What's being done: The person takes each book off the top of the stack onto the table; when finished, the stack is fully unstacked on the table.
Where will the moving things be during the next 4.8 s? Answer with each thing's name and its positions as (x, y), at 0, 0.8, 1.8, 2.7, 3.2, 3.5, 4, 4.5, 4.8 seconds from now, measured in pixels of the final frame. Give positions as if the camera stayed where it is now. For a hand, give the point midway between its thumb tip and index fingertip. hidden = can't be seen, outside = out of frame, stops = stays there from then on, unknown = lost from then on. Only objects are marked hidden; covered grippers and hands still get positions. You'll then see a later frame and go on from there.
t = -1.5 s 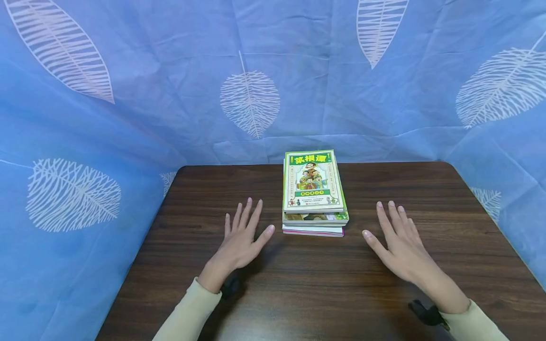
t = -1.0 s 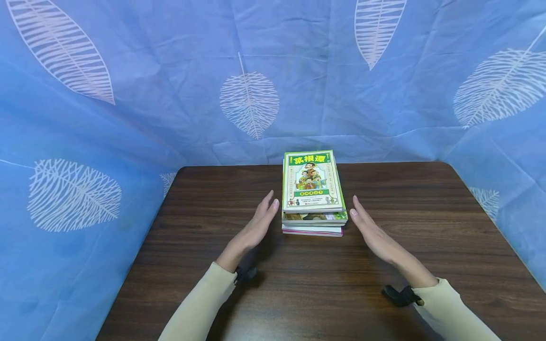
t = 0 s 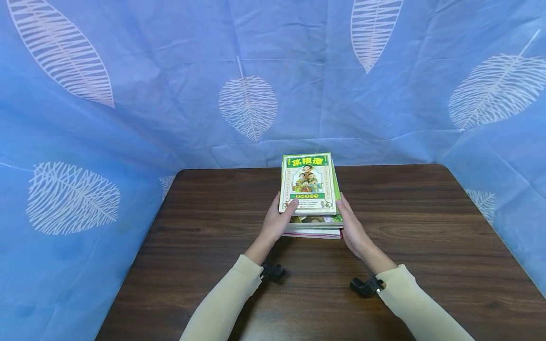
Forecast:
cream book with green title banner: (307, 182) (265, 185) (194, 194) stops
left hand: (294, 194) (253, 195) (183, 207) (180, 211) (234, 185) (267, 185) (292, 193) (296, 195) (295, 197)

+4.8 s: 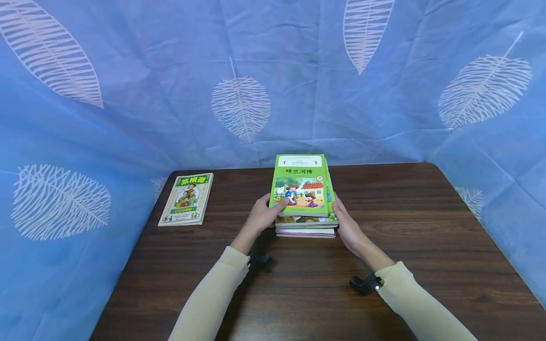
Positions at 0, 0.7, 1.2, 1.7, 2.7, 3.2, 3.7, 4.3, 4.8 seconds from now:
green book with red-roofed house picture: (299, 183) (274, 186) (238, 184) (239, 196) stops
green book with man and girl picture: hidden (306, 184) (306, 184) (306, 184) (306, 184) (306, 184) (308, 183) (326, 186) (364, 182)
left hand: (290, 197) (261, 195) (228, 196) (229, 204) (235, 205) (276, 192) (283, 197) stops
right hand: (340, 196) (339, 196) (339, 195) (339, 196) (340, 196) (337, 196) (338, 196) (366, 194) (402, 198)

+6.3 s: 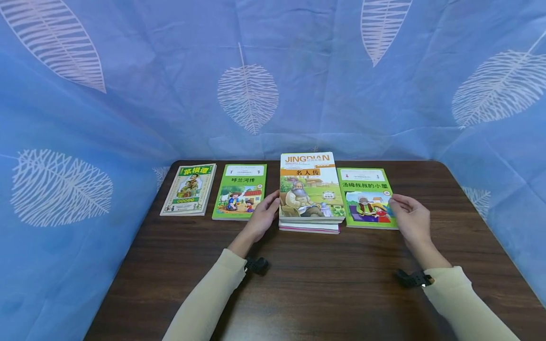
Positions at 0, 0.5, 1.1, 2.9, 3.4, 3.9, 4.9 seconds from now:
white and orange JINGDIAN book: (311, 185) (311, 185) (311, 186) hidden hidden (439, 202) (441, 204)
right hand: (398, 196) (350, 181) (340, 189) unknown

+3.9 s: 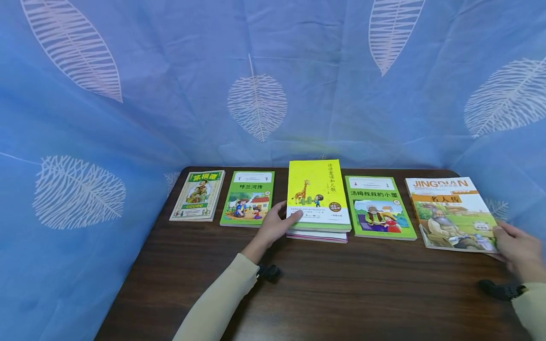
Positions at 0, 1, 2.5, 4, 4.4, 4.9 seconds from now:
yellow book with giraffe: (317, 191) (314, 191) (307, 194) (193, 259) (169, 277) (168, 280)
left hand: (300, 206) (301, 207) (292, 206) (169, 277) (144, 301) unknown
right hand: (511, 224) (485, 202) (351, 204) stops

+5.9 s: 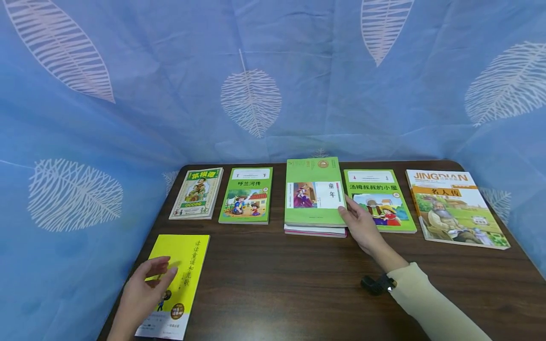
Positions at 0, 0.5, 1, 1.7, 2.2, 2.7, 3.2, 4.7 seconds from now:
light green book with white band: (314, 190) (314, 190) (314, 190) (315, 194) (308, 195) (296, 197) (279, 205) (237, 288)
left hand: (179, 263) (247, 224) (294, 204) (299, 200) (293, 202) (283, 204) (265, 209) (218, 296)

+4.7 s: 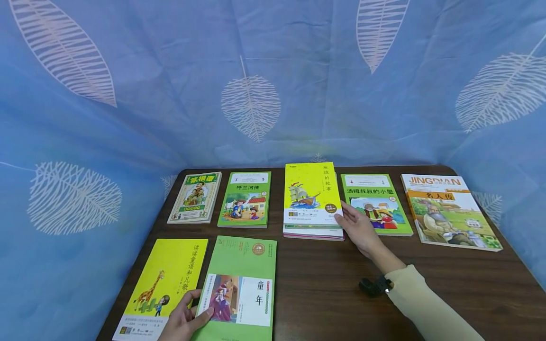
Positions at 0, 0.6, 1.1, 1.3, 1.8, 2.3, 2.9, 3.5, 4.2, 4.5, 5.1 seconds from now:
yellow book with sailing ship: (312, 193) (312, 193) (312, 193) (312, 193) (312, 193) (306, 193) (308, 194) (303, 203) (306, 251) (315, 279) (323, 299)
left hand: (218, 300) (214, 304) (225, 286) (242, 256) (281, 206) (298, 201) (297, 205) (288, 210) (287, 255) (291, 283) (297, 301)

